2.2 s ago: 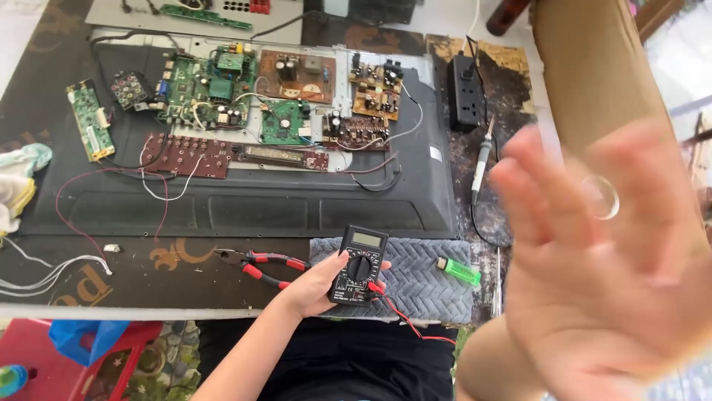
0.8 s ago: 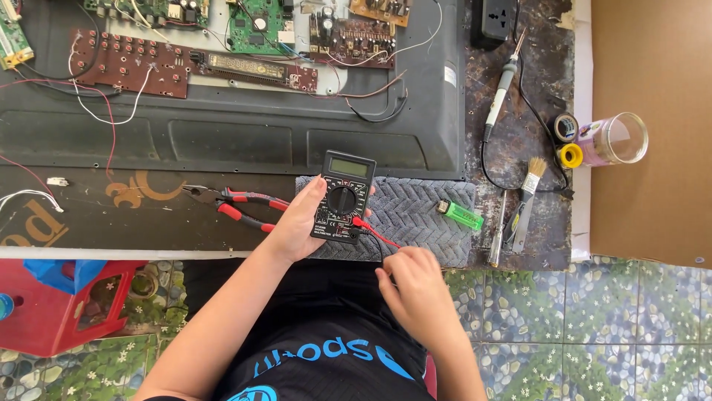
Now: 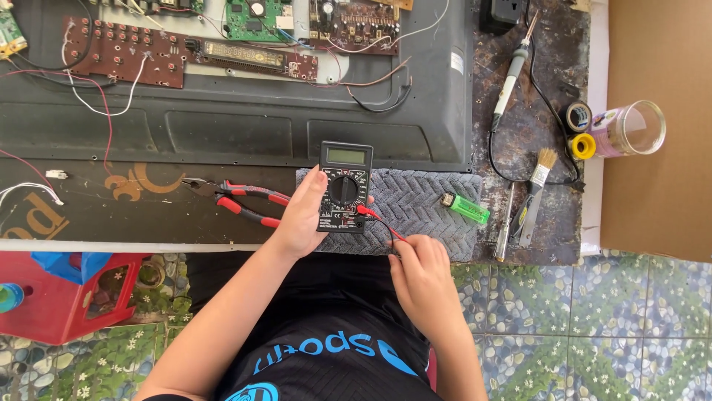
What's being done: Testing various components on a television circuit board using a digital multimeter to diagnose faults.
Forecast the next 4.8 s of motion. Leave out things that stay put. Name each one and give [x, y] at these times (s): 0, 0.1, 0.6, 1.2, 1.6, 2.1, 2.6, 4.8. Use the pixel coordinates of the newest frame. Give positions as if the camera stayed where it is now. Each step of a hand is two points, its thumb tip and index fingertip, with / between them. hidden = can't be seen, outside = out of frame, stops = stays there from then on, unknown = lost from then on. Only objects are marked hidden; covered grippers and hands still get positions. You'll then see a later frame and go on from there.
black digital multimeter: [344, 187] [346, 189] [351, 191] [354, 191] [351, 188] [348, 197] [351, 201] [343, 215]
red test probe with lead: [392, 229] [397, 230] [399, 231] [399, 233] [410, 247] [447, 261] [427, 274] hidden
black test probe with lead: [389, 236] [394, 239] [394, 240] [401, 246] [401, 255] [449, 275] [422, 278] hidden
left hand: [326, 170]/[354, 170] [328, 173]/[358, 175] [331, 177]/[325, 170] [331, 176]/[349, 169] [334, 173]/[340, 165] [329, 182]/[340, 177] [336, 193]/[325, 169] unknown
right hand: [393, 259]/[394, 247] [392, 260]/[401, 246] [390, 260]/[402, 248] [400, 257]/[406, 264] [404, 280]/[428, 296] [476, 297]/[472, 319] [449, 298]/[445, 313] unknown

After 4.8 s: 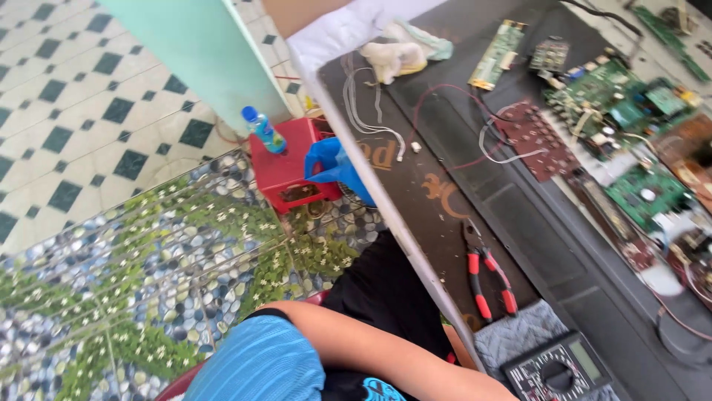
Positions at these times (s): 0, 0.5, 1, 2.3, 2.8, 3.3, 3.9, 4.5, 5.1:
red test probe with lead: hidden hidden outside [408, 260] outside outside [507, 399] [505, 397] [503, 396]

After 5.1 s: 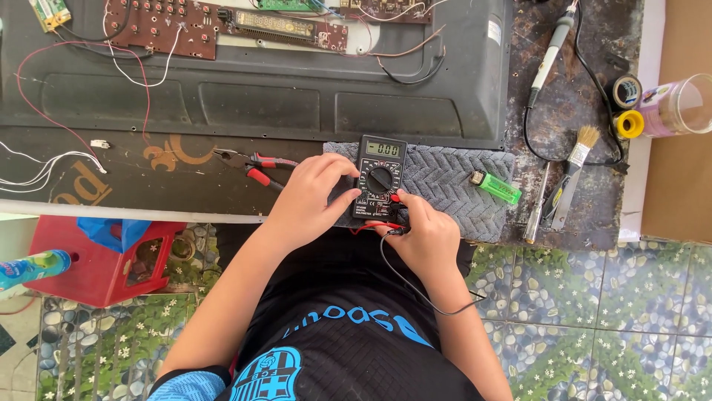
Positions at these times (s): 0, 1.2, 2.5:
red test probe with lead: [378, 225] [406, 263] [28, 259]
black test probe with lead: [402, 222] [446, 277] [660, 344]
left hand: [354, 192]/[357, 178] [403, 277]/[399, 253] [2, 310]/[34, 266]
right hand: [374, 224]/[398, 196] [428, 255]/[404, 255] [641, 323]/[613, 292]

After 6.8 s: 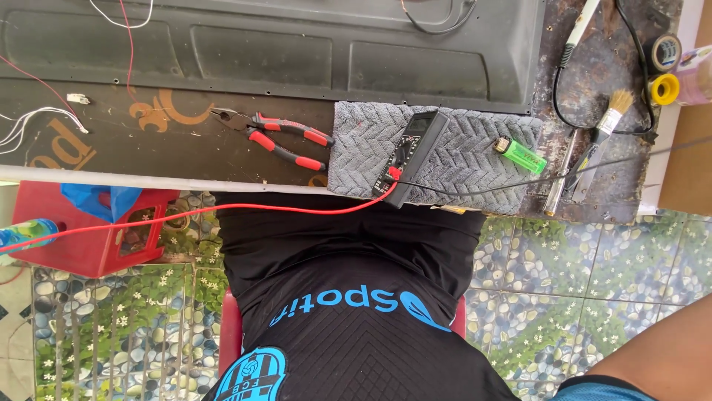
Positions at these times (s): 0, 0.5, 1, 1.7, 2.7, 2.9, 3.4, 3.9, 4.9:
black digital multimeter: [411, 157] [411, 157] [411, 157] [402, 146] stops
red test probe with lead: [167, 218] [158, 226] [142, 242] [317, 214] [482, 292] [521, 251] [509, 237] [493, 232] [547, 255]
black test probe with lead: [578, 170] [472, 233] [561, 135] [561, 135] [540, 233] [535, 256] [496, 342] [475, 197] [358, 280]
right hand: [698, 282]/[695, 285] [666, 265]/[657, 255] [485, 183]/[485, 170] [408, 135]/[425, 128] unknown

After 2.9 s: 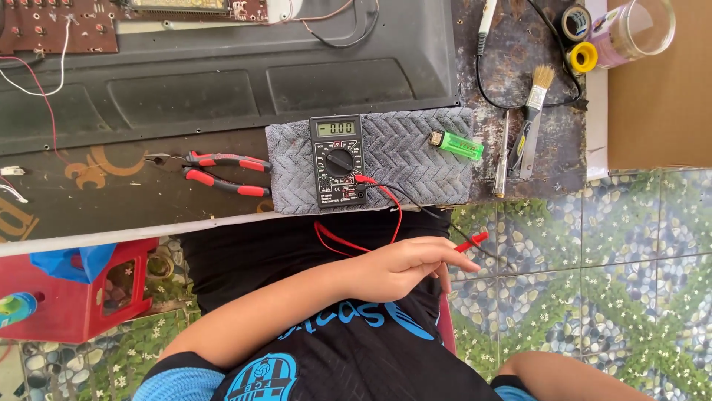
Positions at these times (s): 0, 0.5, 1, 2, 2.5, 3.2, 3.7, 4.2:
red test probe with lead: [467, 244] [447, 235] [432, 232] [503, 240] [640, 131] [546, 105] [239, 225] outside
black test probe with lead: [478, 247] [462, 340] [421, 198] [323, 302] [354, 257] [355, 299] [365, 285] [365, 285]
left hand: [433, 263]/[473, 271] [406, 233]/[458, 262] [408, 242]/[444, 260] [180, 296]/[242, 291] [304, 276]/[323, 284] [292, 269]/[309, 246] [255, 230]/[281, 212] [42, 314]/[82, 316]
right hand: outside/[511, 395] [521, 380]/[516, 375] [420, 303]/[436, 311] [510, 240]/[501, 245] [688, 201]/[655, 177] [622, 225]/[527, 171] [354, 200]/[343, 160] [403, 227]/[406, 216]

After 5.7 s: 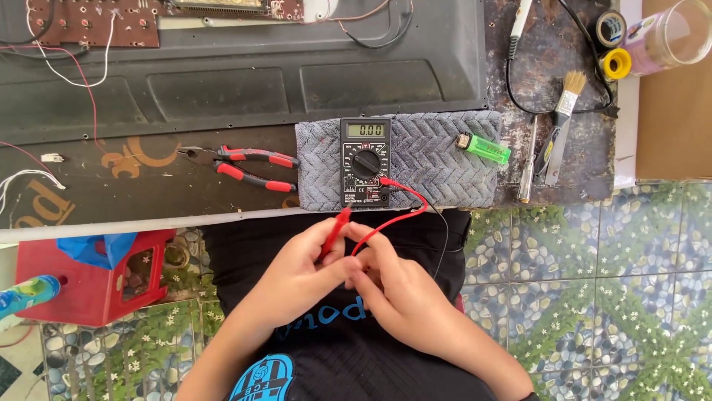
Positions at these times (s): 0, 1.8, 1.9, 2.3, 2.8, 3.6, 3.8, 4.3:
red test probe with lead: [335, 232] [255, 205] [217, 186] outside outside outside outside outside
black test probe with lead: [444, 239] hidden [493, 155] outside outside outside outside outside
left hand: [356, 259]/[366, 238] [248, 229]/[285, 214] [206, 219]/[237, 177] outside outside outside outside outside

